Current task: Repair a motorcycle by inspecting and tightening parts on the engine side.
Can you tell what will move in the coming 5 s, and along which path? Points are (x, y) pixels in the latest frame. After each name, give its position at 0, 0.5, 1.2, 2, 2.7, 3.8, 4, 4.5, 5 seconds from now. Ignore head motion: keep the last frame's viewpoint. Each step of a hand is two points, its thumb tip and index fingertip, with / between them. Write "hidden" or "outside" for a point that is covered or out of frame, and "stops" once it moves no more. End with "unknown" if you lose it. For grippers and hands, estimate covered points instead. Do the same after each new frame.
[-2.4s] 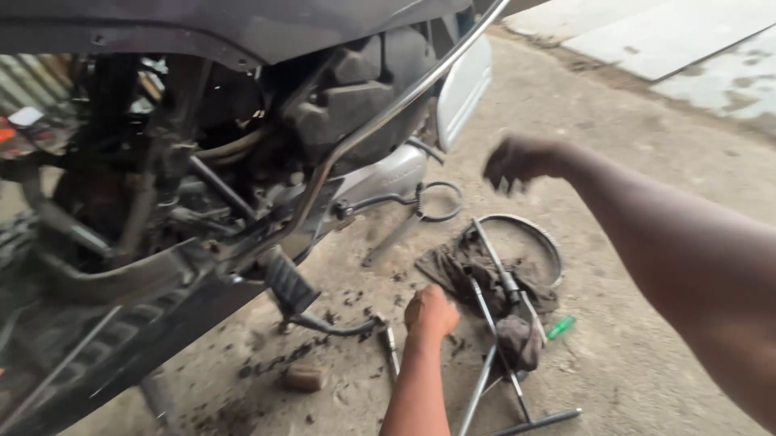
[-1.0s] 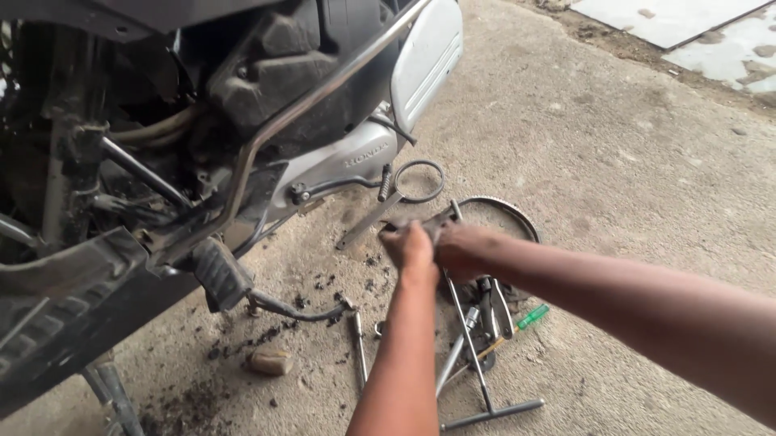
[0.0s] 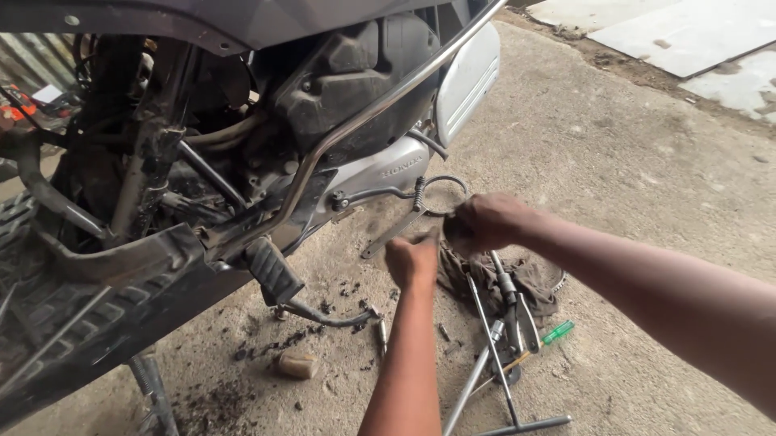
small crumpled greasy rag: (449, 231) (447, 250) (445, 243) (453, 236) (448, 267) (507, 282) stops
small metal bolt: (444, 332) (444, 332) (444, 332) (444, 332) (444, 332) (444, 332) (442, 323) (439, 301) (436, 279)
left hand: (438, 228)/(428, 237) (454, 259)/(433, 218) (440, 224)/(463, 232) (455, 239)/(437, 245) (452, 255)/(448, 258) (353, 277)/(354, 281) (345, 277)/(347, 283) (332, 233)/(332, 233) (336, 217)/(336, 219)
right hand: (453, 239)/(460, 232) (449, 277)/(445, 271) (444, 252)/(428, 234) (429, 228)/(445, 238) (460, 257)/(477, 265) (448, 308)/(442, 299) (438, 308)/(441, 304) (442, 307)/(444, 300) (437, 281)/(434, 277)

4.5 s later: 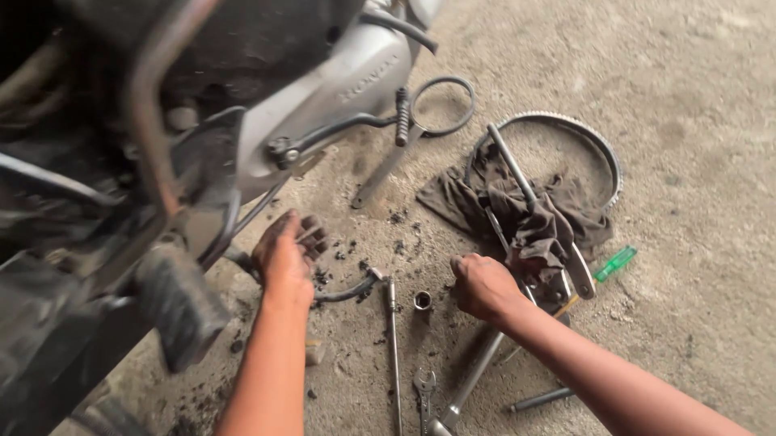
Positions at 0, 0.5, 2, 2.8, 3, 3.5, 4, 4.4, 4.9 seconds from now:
small metal bolt: (454, 276) (445, 254) hidden hidden hidden hidden hidden hidden hidden
left hand: (297, 216)/(299, 213) (303, 190)/(306, 188) (303, 191)/(320, 191) (277, 196)/(275, 221) (283, 197)/(278, 211) (291, 197)/(285, 212) (279, 193)/(281, 190) (282, 195)/(283, 192) (287, 195)/(297, 196)
right hand: (459, 282)/(462, 273) (448, 258)/(444, 249) (367, 151)/(354, 165) (353, 165)/(346, 171) (347, 179)/(343, 172) (339, 167)/(337, 170) (345, 162)/(340, 166) (341, 164)/(336, 169) (353, 161)/(347, 172)

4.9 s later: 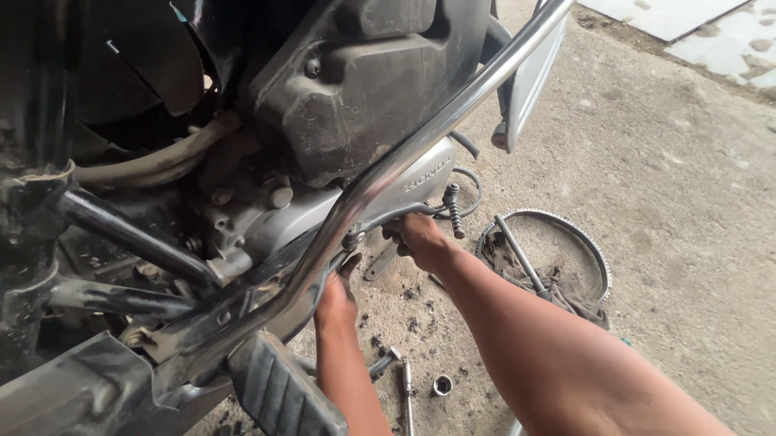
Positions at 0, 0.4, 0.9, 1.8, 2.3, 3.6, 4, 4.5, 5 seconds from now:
left hand: (325, 244)/(332, 246) (330, 239)/(334, 238) (334, 238)/(340, 226) (309, 265)/(310, 262) (318, 269)/(308, 267) (339, 257)/(321, 245) (333, 238)/(330, 226) (331, 256)/(315, 249) (311, 263)/(292, 266)
right hand: (390, 216)/(382, 226) (387, 217)/(379, 228) (390, 219)/(383, 229) (387, 216)/(383, 227) (389, 218)/(383, 226) (382, 221)/(378, 233) (381, 225)/(373, 236) (362, 228)/(357, 227) (357, 221)/(353, 222)

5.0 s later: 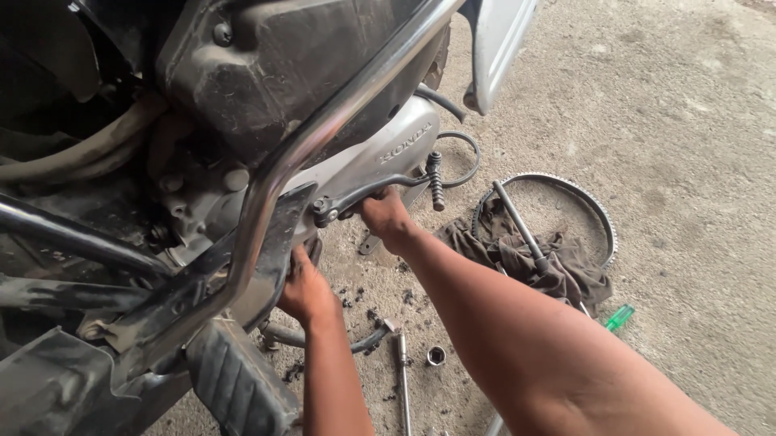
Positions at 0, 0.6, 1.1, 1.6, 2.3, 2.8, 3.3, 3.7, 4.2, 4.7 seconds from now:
left hand: (294, 243)/(278, 247) (289, 244)/(264, 254) (281, 237)/(256, 244) (275, 268)/(261, 274) (260, 247)/(236, 271) (262, 253)/(248, 272) (262, 250)/(237, 272) (264, 249)/(239, 268) (265, 250)/(247, 273) (260, 248)/(231, 271)
right hand: (342, 198)/(339, 199) (348, 206)/(348, 216) (377, 230)/(383, 237) (375, 227)/(374, 231) (349, 208)/(351, 205) (343, 205)/(343, 201) stops

